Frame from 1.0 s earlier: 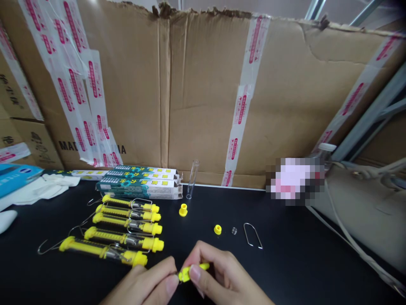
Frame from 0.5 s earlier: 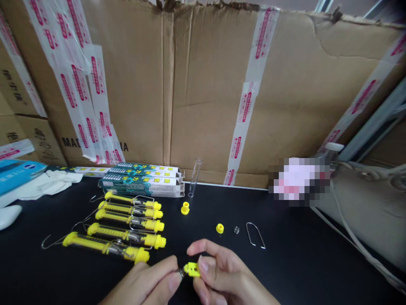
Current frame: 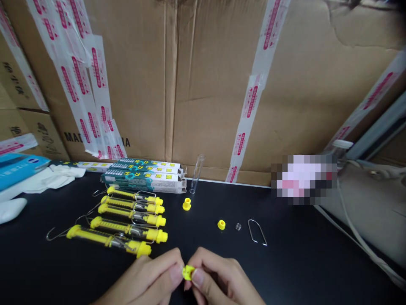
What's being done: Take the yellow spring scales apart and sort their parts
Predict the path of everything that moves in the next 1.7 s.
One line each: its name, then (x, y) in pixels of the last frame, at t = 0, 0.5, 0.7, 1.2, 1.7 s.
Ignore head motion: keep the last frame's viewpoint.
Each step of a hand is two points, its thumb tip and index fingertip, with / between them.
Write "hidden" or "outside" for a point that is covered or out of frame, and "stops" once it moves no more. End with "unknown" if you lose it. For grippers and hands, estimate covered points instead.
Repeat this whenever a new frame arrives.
yellow threaded adjuster stem: (190, 273) (186, 273) (192, 279) (215, 239) (213, 243)
yellow plunger rod with spring: hidden (160, 290) (159, 286) (156, 275) (147, 255)
left hand: (192, 262)/(177, 299) (182, 253)/(163, 286) unknown
right hand: (183, 272)/(186, 297) (188, 269)/(176, 287) (194, 266)/(184, 283) (213, 239)/(209, 242) (175, 303)/(173, 272)

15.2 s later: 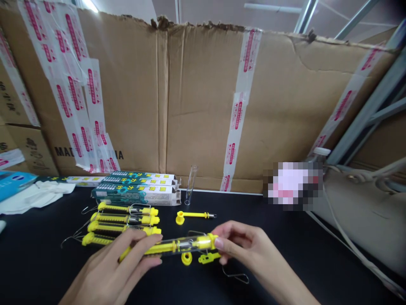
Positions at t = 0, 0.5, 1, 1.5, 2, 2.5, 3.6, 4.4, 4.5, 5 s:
left hand: (157, 260)/(160, 239) (153, 252)/(157, 241) (158, 258)/(160, 243) (157, 259)/(160, 244) (156, 255)/(159, 246) (157, 256)/(160, 249) (152, 255)/(159, 245) (152, 253)/(161, 247) (153, 253)/(161, 247) (154, 255)/(160, 246)
right hand: (209, 243)/(213, 238) (208, 244)/(217, 241) (214, 235)/(216, 248) (215, 229)/(216, 247) (216, 234)/(211, 230) (214, 236)/(212, 246) (212, 243)/(216, 243) (213, 242)/(218, 237) (213, 245)/(214, 231) (212, 244)/(219, 245)

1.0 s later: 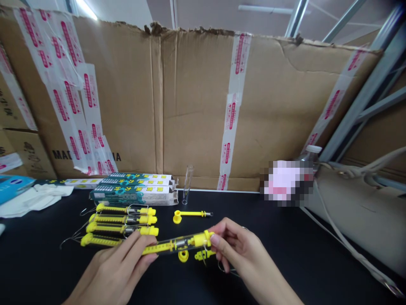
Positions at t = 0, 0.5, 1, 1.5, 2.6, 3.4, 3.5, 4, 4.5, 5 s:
right hand: (207, 231)/(211, 245) (208, 226)/(210, 243) (209, 231)/(206, 228) (209, 233)/(207, 242) (206, 239)/(210, 239) (207, 239)/(212, 234) (207, 241)/(209, 229) (206, 240)/(213, 242) (206, 235)/(208, 242) (209, 229)/(210, 244)

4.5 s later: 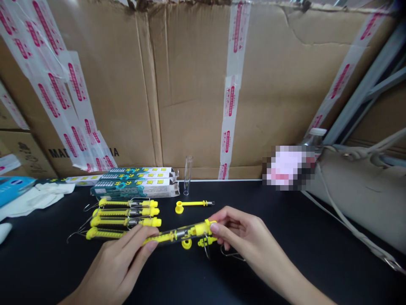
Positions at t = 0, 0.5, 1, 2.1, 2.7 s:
yellow adjusting nut: (213, 226) (214, 227) (212, 226) (214, 223) (218, 218)
right hand: (207, 223)/(209, 230) (210, 218)/(212, 232) (206, 222)/(206, 226) (207, 231)/(208, 217) (213, 219)/(216, 209)

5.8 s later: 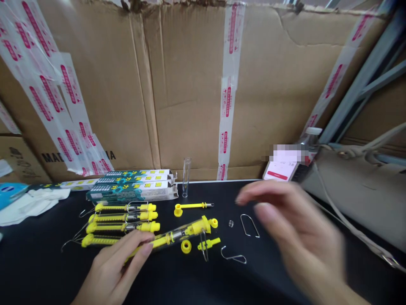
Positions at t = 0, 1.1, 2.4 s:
yellow spring scale: (165, 240) (172, 249) (177, 258)
left hand: (149, 249)/(154, 240) (157, 256)/(162, 251) (162, 268)/(166, 268)

